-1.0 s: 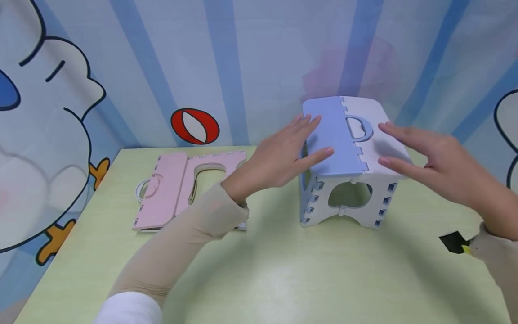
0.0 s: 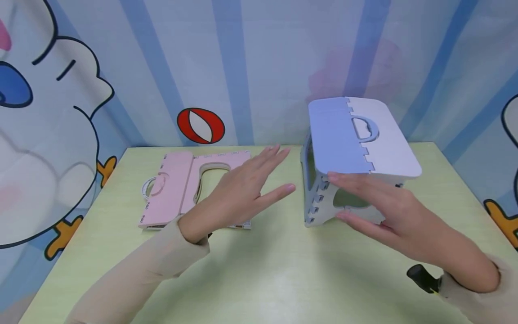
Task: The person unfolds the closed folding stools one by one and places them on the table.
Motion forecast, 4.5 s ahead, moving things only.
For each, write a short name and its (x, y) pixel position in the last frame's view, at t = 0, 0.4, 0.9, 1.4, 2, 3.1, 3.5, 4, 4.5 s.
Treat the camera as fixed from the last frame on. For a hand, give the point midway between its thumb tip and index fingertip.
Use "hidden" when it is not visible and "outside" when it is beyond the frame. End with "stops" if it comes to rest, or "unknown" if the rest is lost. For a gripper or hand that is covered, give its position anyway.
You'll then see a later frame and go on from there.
left hand: (288, 169) (272, 180) (236, 184) (190, 179) (163, 178) (151, 182) stops
right hand: (329, 196) (298, 212) (274, 216) (261, 216) (247, 213) (234, 211) (239, 208) stops

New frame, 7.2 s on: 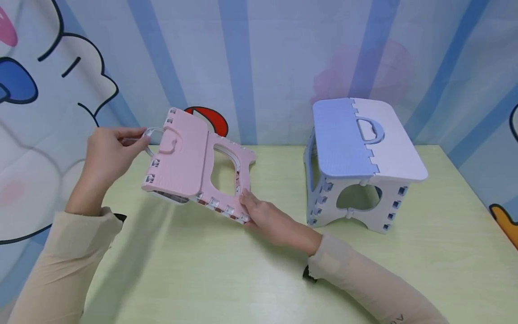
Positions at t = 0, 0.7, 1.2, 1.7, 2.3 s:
pink and white folding stool: (202, 167) (209, 163) (215, 159) (221, 157) (229, 154)
left hand: (157, 136) (166, 129) (174, 123) (184, 118) (202, 111)
right hand: (243, 206) (247, 204) (249, 203) (252, 200) (255, 199)

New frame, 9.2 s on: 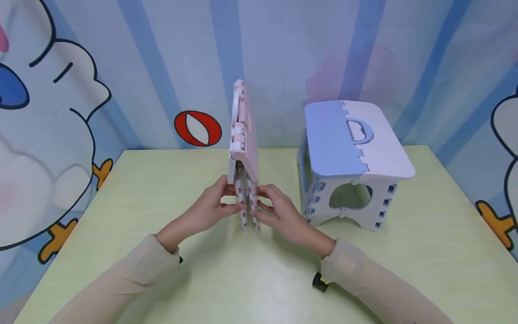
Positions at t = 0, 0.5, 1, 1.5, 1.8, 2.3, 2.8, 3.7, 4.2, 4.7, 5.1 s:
pink and white folding stool: (243, 156) (242, 156) (241, 157) (239, 157) (238, 157) (237, 158) (236, 158) (233, 159) stops
left hand: (244, 190) (242, 190) (240, 190) (237, 190) (235, 190) (232, 188) (228, 188) (223, 186) (220, 186) (218, 185) (216, 186)

